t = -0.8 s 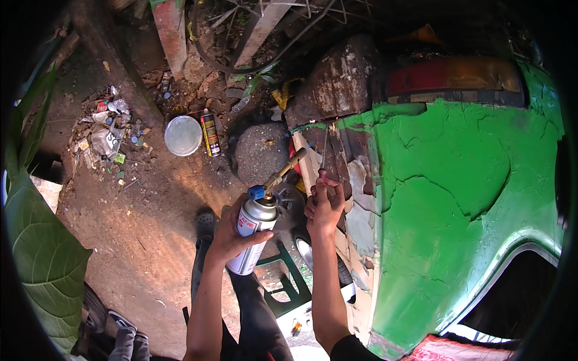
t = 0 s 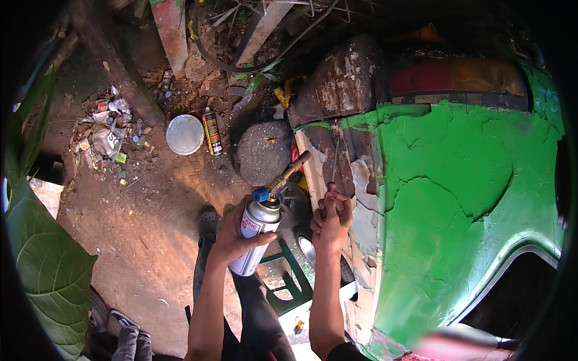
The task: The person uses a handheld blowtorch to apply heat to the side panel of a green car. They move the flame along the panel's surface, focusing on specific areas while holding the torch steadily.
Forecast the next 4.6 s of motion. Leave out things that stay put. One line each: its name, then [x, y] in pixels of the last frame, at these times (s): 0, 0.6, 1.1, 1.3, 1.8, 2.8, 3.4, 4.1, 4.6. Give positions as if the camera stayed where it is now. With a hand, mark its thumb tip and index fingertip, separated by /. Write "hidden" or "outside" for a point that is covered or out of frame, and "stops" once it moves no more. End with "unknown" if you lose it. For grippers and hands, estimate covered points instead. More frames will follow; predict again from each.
butane canister blowtorch: [256, 227] [258, 228] [253, 223] [250, 223] [252, 223] [254, 226] [263, 220] [265, 215] [262, 214]
red-handled screwdriver: [332, 180] [335, 176] [327, 169] [330, 178] [327, 175] [329, 183] [335, 180] [330, 171] [334, 182]
left hand: [275, 238]/[264, 204] [277, 236]/[267, 204] [272, 234]/[261, 204] [269, 233]/[258, 203] [270, 234]/[260, 202] [273, 237]/[264, 208] [280, 231]/[272, 200] [283, 225]/[273, 192] [281, 225]/[272, 192]
right hand: [328, 193]/[333, 191] [331, 189]/[334, 189] [324, 182]/[326, 183] [326, 189]/[327, 191] [324, 187]/[325, 188] [326, 197]/[326, 199] [331, 193]/[333, 195] [327, 187]/[328, 188] [332, 195]/[332, 197]

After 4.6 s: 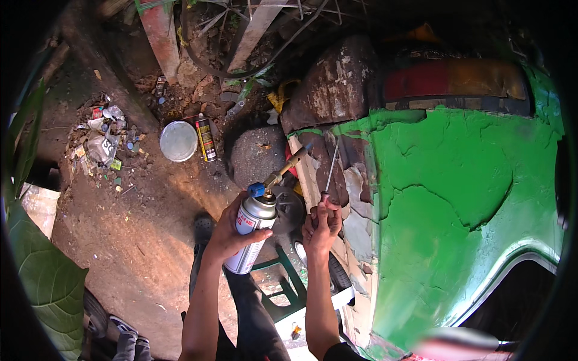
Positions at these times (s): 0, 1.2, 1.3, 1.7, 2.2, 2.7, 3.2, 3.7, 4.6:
red-handled screwdriver: [326, 189] [318, 186] [317, 181] [320, 178] [324, 189] [318, 181] stops
right hand: [323, 203]/[324, 204] [314, 199]/[315, 198] [314, 196]/[315, 196] [318, 194]/[319, 194] [320, 205]/[321, 205] [314, 197]/[316, 197] stops

